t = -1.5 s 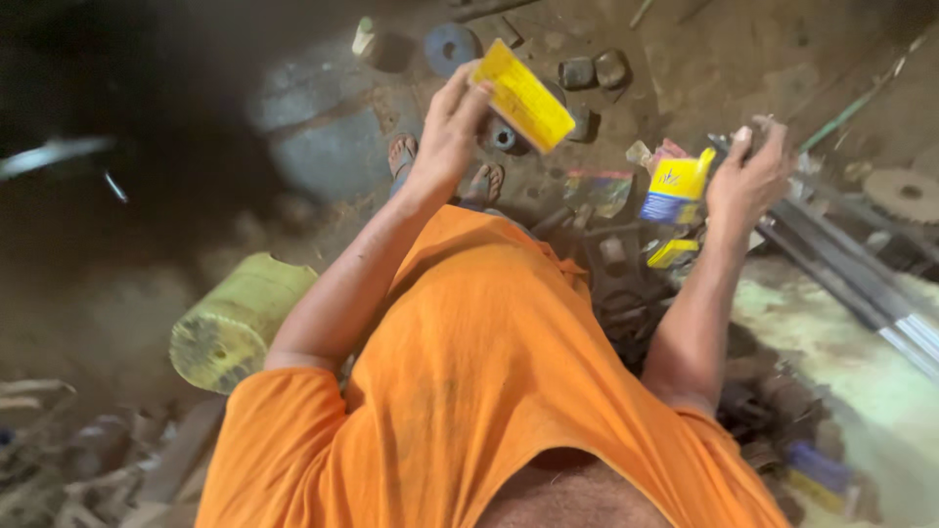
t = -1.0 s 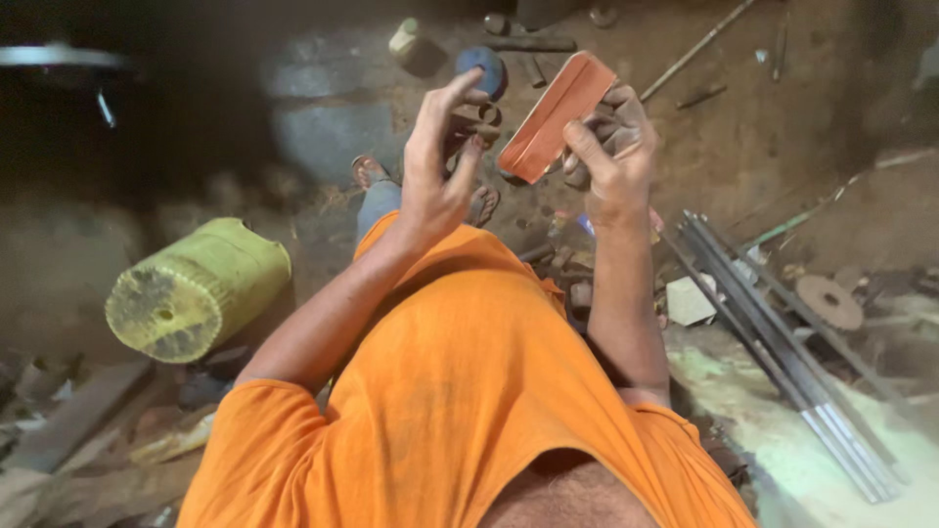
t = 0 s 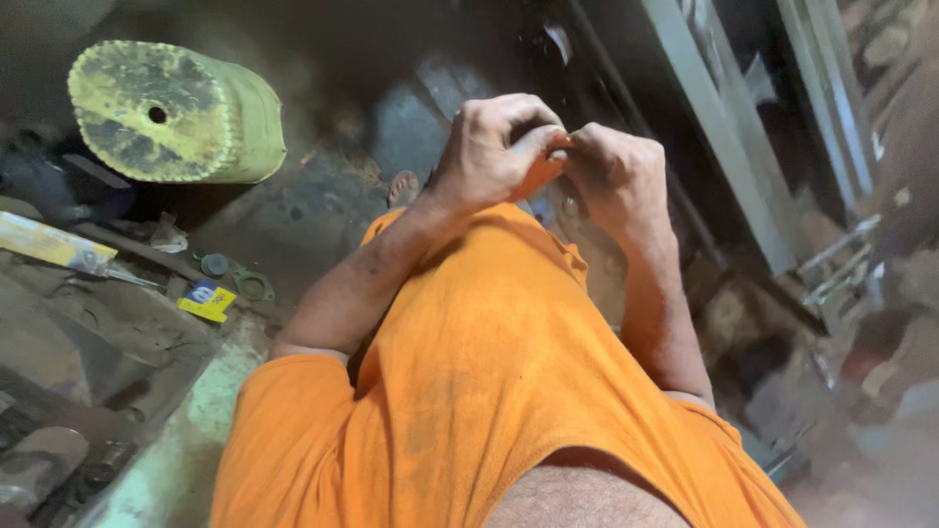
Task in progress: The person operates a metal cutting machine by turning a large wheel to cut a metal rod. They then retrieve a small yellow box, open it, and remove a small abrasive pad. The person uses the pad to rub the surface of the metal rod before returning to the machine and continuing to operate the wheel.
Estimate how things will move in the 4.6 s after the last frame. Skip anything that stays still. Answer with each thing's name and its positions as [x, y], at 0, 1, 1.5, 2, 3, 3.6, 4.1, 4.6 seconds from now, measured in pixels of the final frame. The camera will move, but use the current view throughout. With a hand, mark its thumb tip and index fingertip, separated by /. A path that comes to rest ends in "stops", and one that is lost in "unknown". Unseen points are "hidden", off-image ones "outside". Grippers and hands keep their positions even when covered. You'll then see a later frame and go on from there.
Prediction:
orange card with yellow and blue printed back: [547, 161] outside outside outside outside outside outside outside
left hand: [560, 130]/[555, 126] outside outside outside outside outside outside outside
right hand: [556, 153]/[570, 146] outside outside outside outside outside outside outside

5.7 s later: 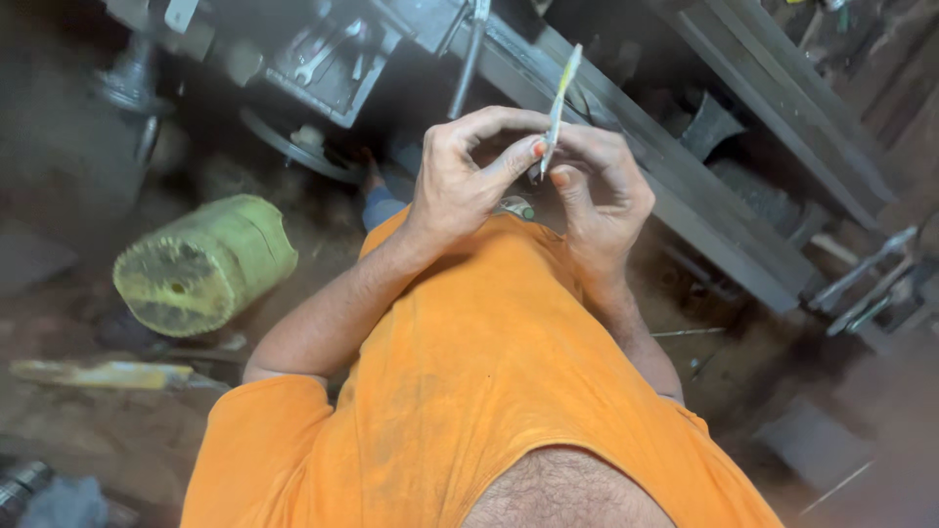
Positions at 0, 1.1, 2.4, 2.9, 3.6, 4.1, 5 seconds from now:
orange card with yellow and blue printed back: [559, 111] [604, 96] [368, 130] [412, 166] [432, 143] [414, 138] [415, 127]
left hand: [543, 143]/[554, 123] [575, 160]/[587, 140] [383, 169]/[396, 149] [391, 158]/[401, 130] [400, 159]/[416, 149] [382, 165]/[412, 169] [382, 154]/[409, 161]
right hand: [556, 171]/[563, 134] [576, 168]/[606, 95] [441, 151]/[448, 141] [448, 193]/[486, 154] [443, 160]/[443, 141] [414, 161]/[415, 145] [412, 150]/[400, 143]

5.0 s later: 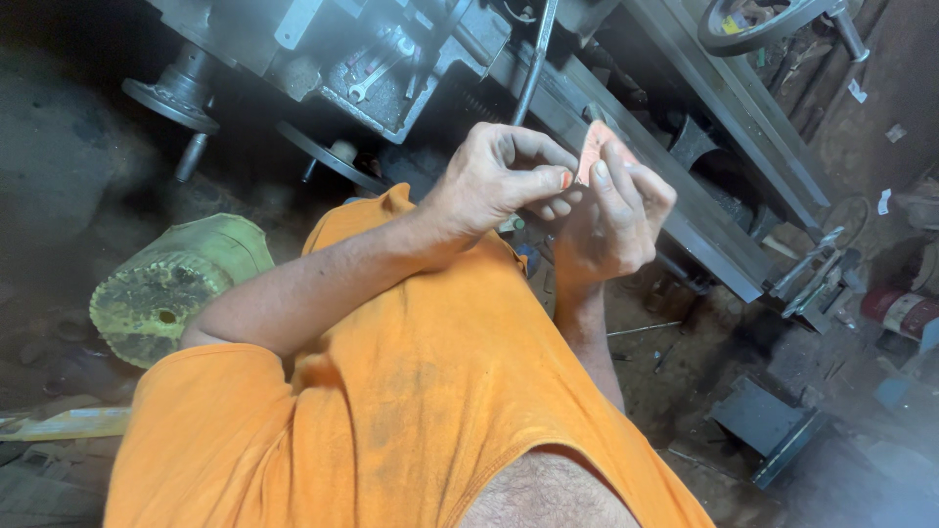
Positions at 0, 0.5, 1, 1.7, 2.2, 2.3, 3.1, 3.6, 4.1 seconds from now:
orange card with yellow and blue printed back: [599, 150] [593, 147] [607, 161] [564, 157] [559, 153] [559, 154] [565, 162] stops
left hand: [570, 172]/[581, 178] [573, 178]/[581, 174] [564, 177]/[566, 181] [556, 182]/[555, 178] [557, 186]/[548, 178] [558, 185]/[548, 179] [564, 198]/[550, 189] stops
right hand: [574, 169]/[596, 163] [560, 173]/[597, 156] [576, 178]/[587, 170] [575, 191]/[575, 165] [558, 188]/[569, 164] [557, 188]/[568, 167] [572, 201]/[576, 194] [580, 192]/[586, 190] [579, 192]/[581, 189]

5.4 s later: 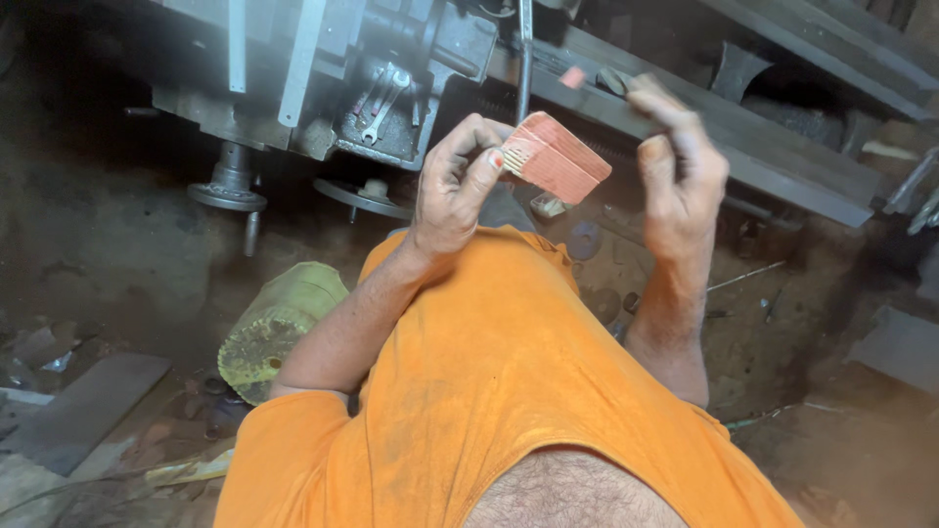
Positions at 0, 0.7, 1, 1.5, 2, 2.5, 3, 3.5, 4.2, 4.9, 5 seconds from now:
orange card with yellow and blue printed back: [558, 157] [526, 214] [640, 216] [571, 195] [522, 207] [463, 130] [442, 128] [410, 78] [437, 34] [429, 30] [431, 27]
large steel twist drill bit: [615, 84] [615, 84] [615, 84] [615, 84] [615, 84] [615, 84] [545, 155] outside outside outside outside
left hand: [501, 150]/[501, 166] [536, 180]/[516, 210] [512, 145]/[509, 157] [551, 202]/[554, 186] [514, 204]/[508, 198] [471, 147]/[435, 94] [429, 138]/[424, 108] [397, 80]/[392, 42] [426, 45]/[460, 31] [471, 25]/outside [462, 27]/outside
right hand: [645, 134]/[638, 99] [533, 216]/[561, 211] [663, 206]/[647, 194] [594, 205]/[566, 177] [531, 209]/[523, 206] [579, 131]/[596, 87] [581, 129]/[569, 115] [502, 16]/outside outside outside outside

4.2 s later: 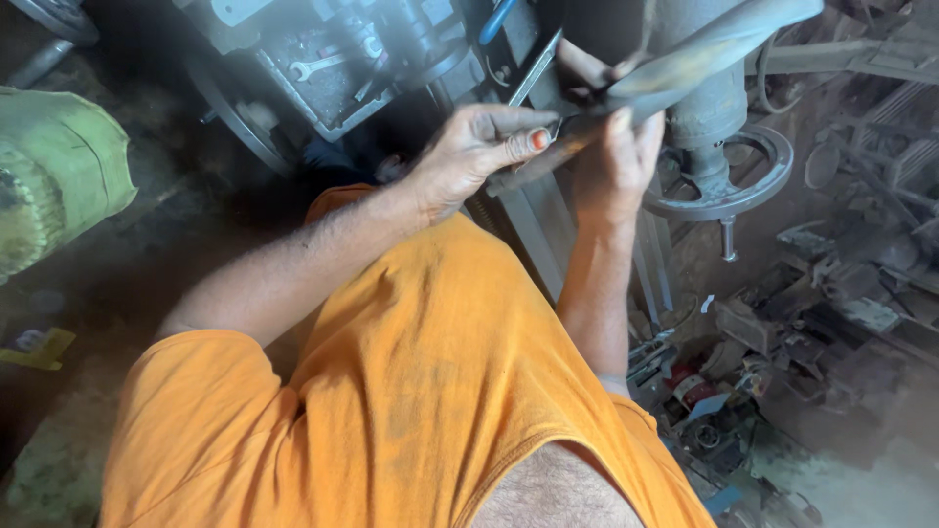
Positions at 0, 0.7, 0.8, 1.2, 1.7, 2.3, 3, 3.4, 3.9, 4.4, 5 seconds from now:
orange card with yellow and blue printed back: [546, 132] [536, 115] [541, 118] [539, 124] [513, 91] [481, 149] [333, 53] [339, 64] [400, 55] [600, 135] [606, 161]
large steel twist drill bit: [653, 85] [772, 53] [777, 52] [789, 102] [804, 173] [619, 125] outside outside outside hidden hidden
left hand: [541, 142]/[556, 138] [570, 146]/[554, 94] [561, 140]/[556, 95] [564, 148]/[556, 93] [522, 80]/[527, 60] [486, 145]/[486, 127] [312, 51]/[316, 32] [326, 60]/[323, 47] [378, 65]/[375, 45] [578, 172]/[590, 143] [589, 173]/[593, 168]
right hand: [622, 112]/[618, 67] [605, 99]/[610, 38] [600, 91]/[608, 37] [589, 121]/[621, 60] [664, 134]/[696, 85] [519, 150]/[537, 108] outside outside outside [618, 128]/[617, 97] [623, 144]/[611, 136]

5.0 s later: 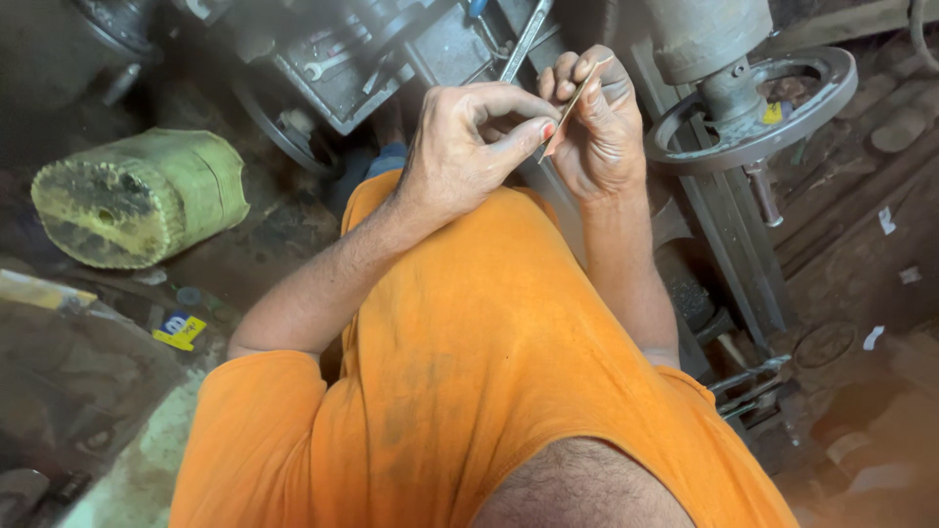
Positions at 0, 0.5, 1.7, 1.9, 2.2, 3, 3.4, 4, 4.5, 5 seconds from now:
orange card with yellow and blue printed back: [572, 109] [551, 123] [570, 196] [542, 185] [489, 159] [429, 135] [425, 142] [425, 173] [434, 166] [420, 156]
left hand: [545, 123]/[551, 117] [528, 139]/[533, 128] [540, 215]/[543, 205] [508, 207]/[508, 198] [469, 182]/[473, 175] [426, 184]/[413, 173] [407, 190]/[393, 144] [390, 163]/[392, 144] [417, 181]/[414, 169] [403, 166]/[419, 160]
right hand: [595, 87]/[582, 82] [573, 94]/[560, 91] [575, 186]/[577, 174] [548, 174]/[549, 164] [500, 145]/[487, 113] [443, 176]/[449, 168] [438, 164]/[444, 155] [441, 173]/[445, 163] [440, 170]/[445, 169] [423, 166]/[415, 161]

